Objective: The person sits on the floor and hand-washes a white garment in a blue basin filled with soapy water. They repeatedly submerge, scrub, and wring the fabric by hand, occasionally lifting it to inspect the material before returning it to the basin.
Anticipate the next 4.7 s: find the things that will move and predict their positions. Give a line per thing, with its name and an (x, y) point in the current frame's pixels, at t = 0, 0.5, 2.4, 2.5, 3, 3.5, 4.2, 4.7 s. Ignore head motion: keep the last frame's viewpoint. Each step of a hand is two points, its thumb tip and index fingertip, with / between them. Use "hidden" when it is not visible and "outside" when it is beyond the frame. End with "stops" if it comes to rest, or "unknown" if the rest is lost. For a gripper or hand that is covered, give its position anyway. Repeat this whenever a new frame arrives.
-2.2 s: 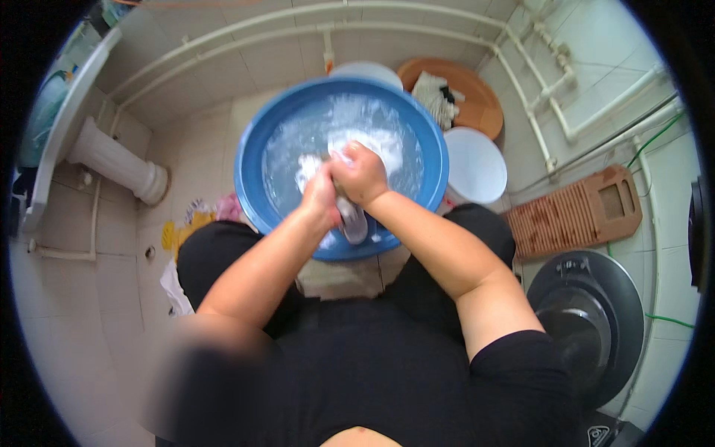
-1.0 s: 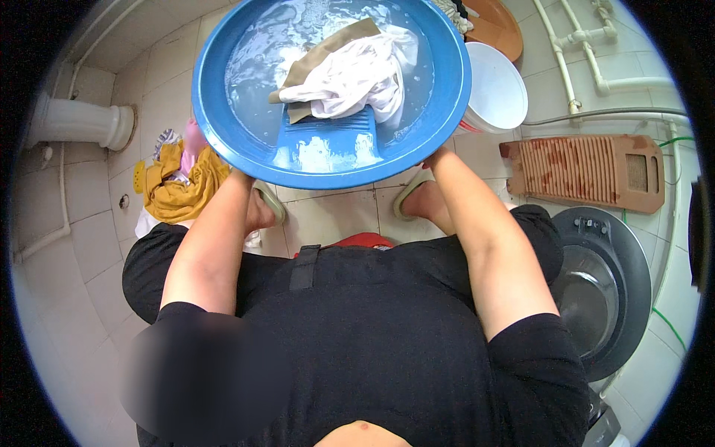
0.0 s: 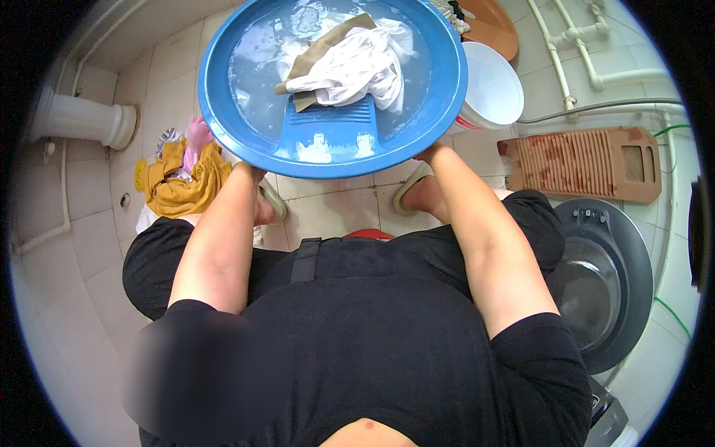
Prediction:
white garment with khaki trim: (349, 67) (349, 67) (349, 67) (348, 85) (355, 87) (362, 93) (347, 126) (328, 157)
blue wash basin: (333, 78) (334, 74) (335, 120) stops
left hand: (280, 143)/(280, 138) (283, 151)/(282, 144) (327, 200)/(324, 162) (327, 188)/(322, 151) (310, 117)/(287, 110) (333, 107)/(305, 90) (325, 103)/(350, 99) (361, 129)/(359, 104)
right hand: (406, 142)/(405, 133) (401, 145)/(397, 132) (404, 94)/(402, 75) (393, 79)/(390, 57) (382, 90)/(382, 69) (388, 99)/(394, 87) (395, 118)/(393, 101) (405, 106)/(388, 102)

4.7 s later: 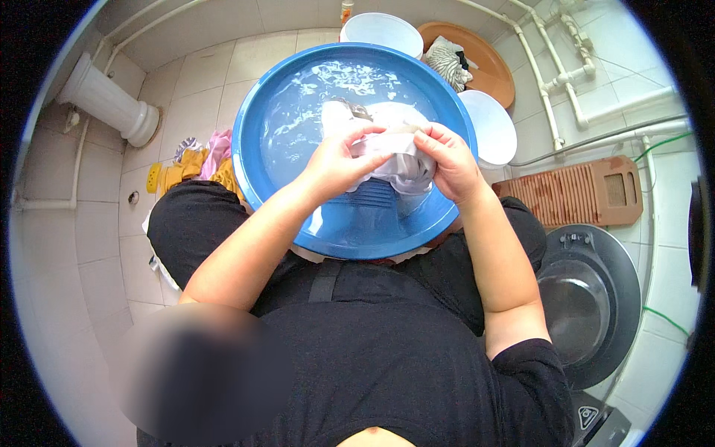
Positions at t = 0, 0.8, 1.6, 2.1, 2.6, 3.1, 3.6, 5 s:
white garment with khaki trim: (385, 143) (403, 142) (395, 138) (383, 140) (379, 133) (381, 124) (386, 110) (382, 104)
left hand: (385, 151)/(384, 132) (403, 155)/(403, 143) (395, 151)/(396, 140) (348, 109)/(348, 105) (186, 116)/(206, 114) (208, 106)/(226, 97) (330, 168)/(325, 154) (361, 121)/(369, 137)
right hand: (420, 135)/(407, 132) (424, 141)/(412, 143) (418, 129)/(402, 123) (415, 128)/(399, 118) (411, 156)/(414, 150) (401, 163)/(408, 150) (401, 155)/(406, 143) (398, 113)/(410, 104)

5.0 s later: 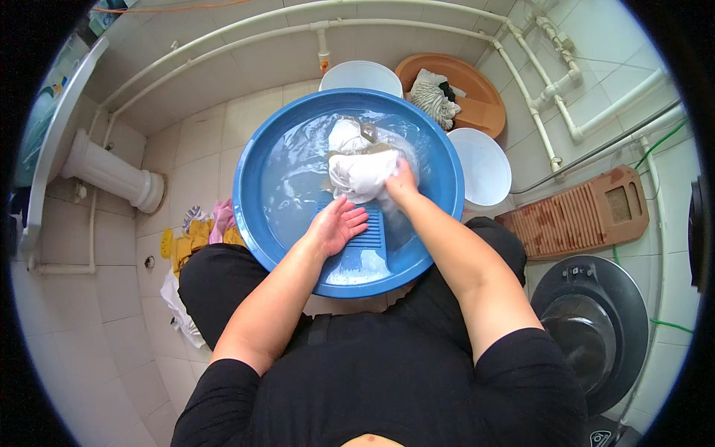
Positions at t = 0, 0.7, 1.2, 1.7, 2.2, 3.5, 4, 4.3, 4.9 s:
white garment with khaki trim: (364, 165) (350, 181) (339, 173) (320, 184) (321, 175) (319, 175) (331, 178) (329, 174) (326, 183)
left hand: (342, 194)/(355, 205) (327, 188)/(344, 181) (312, 191)/(320, 194) (313, 174)/(338, 178) (323, 185)/(341, 183) (319, 190)/(330, 187) (345, 183)/(342, 186) (341, 202)/(335, 175) (307, 163)/(325, 162)
right hand: (381, 173)/(392, 159) (364, 170)/(372, 164) (387, 186)/(395, 176) (313, 252)/(309, 241) (328, 203)/(335, 203) (341, 184)/(342, 193) (399, 154)/(399, 170) (383, 196)/(386, 190) (342, 172)/(334, 163)

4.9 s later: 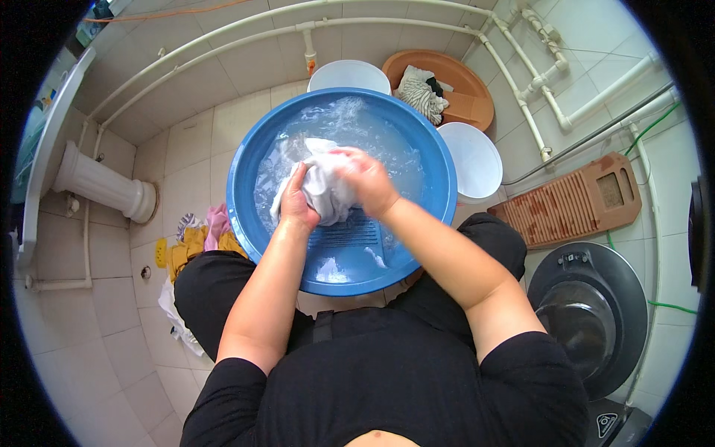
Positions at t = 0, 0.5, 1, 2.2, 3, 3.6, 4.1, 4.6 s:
white garment with khaki trim: (322, 181) (330, 177) (332, 177) (335, 193) (326, 179) (328, 192) (314, 189) (334, 202)
left hand: (302, 162)/(320, 161) (310, 180)/(324, 178) (317, 177)/(330, 182) (322, 198)/(316, 179) (289, 179)/(298, 179) (331, 181)/(347, 185) (261, 162)/(285, 149) (319, 182)/(339, 178)
right hand: (338, 169)/(330, 161) (305, 221)/(310, 220) (318, 200)/(321, 202) (410, 164)/(399, 167) (292, 235)/(284, 208) (331, 183)/(337, 183) (357, 173)/(350, 167) (318, 183)/(328, 185)

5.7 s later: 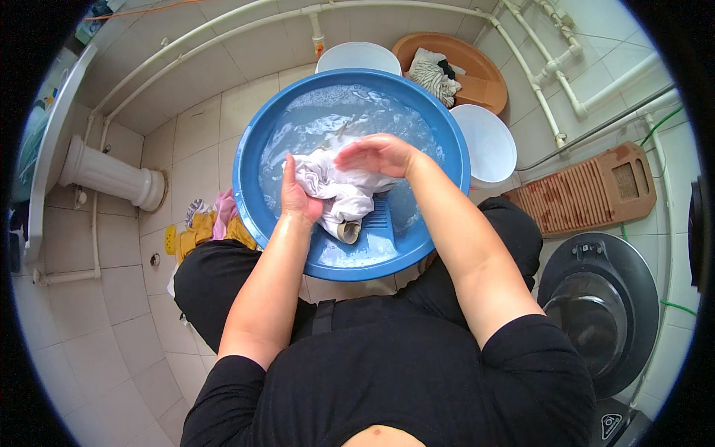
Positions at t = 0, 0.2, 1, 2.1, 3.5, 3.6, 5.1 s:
white garment with khaki trim: (338, 188) (335, 180) (343, 169) (335, 178) (351, 189) (350, 189) (338, 187)
left hand: (290, 155)/(320, 149) (288, 153)/(319, 144) (303, 160)/(314, 168) (317, 154)/(322, 137) (315, 167)/(342, 159) (310, 166)/(337, 158) (294, 161)/(328, 151)
right hand: (359, 141)/(342, 153) (349, 160)/(353, 133) (306, 198)/(313, 192) (349, 166)/(344, 147) (412, 143)/(408, 149) (417, 145)/(412, 150) (358, 171)/(357, 157)

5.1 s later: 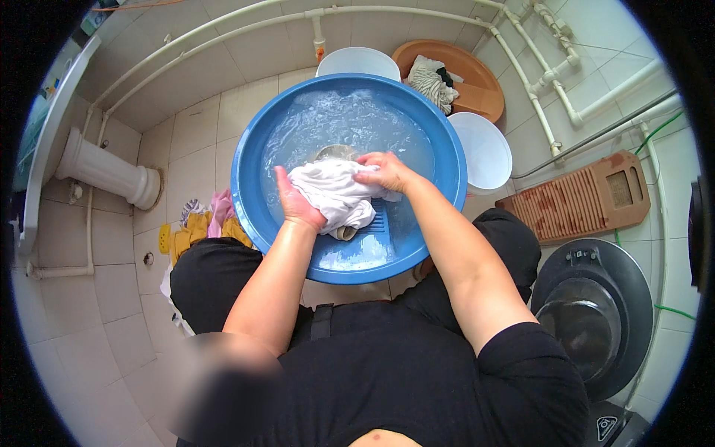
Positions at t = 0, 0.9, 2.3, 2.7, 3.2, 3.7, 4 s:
white garment with khaki trim: (335, 191) (343, 197) (357, 196) (347, 186) (347, 186) (350, 183) (343, 180)
left hand: (293, 164)/(327, 155) (328, 158)/(347, 163) (313, 171)/(330, 162) (291, 143)/(310, 140) (316, 185)/(282, 169) (352, 197)/(346, 187) (352, 207)/(334, 176)
right hand: (355, 176)/(355, 162) (348, 158)/(355, 163) (317, 187)/(325, 189) (387, 128)/(386, 141) (383, 144)/(382, 145) (411, 142)/(419, 139) (375, 166)/(374, 154)

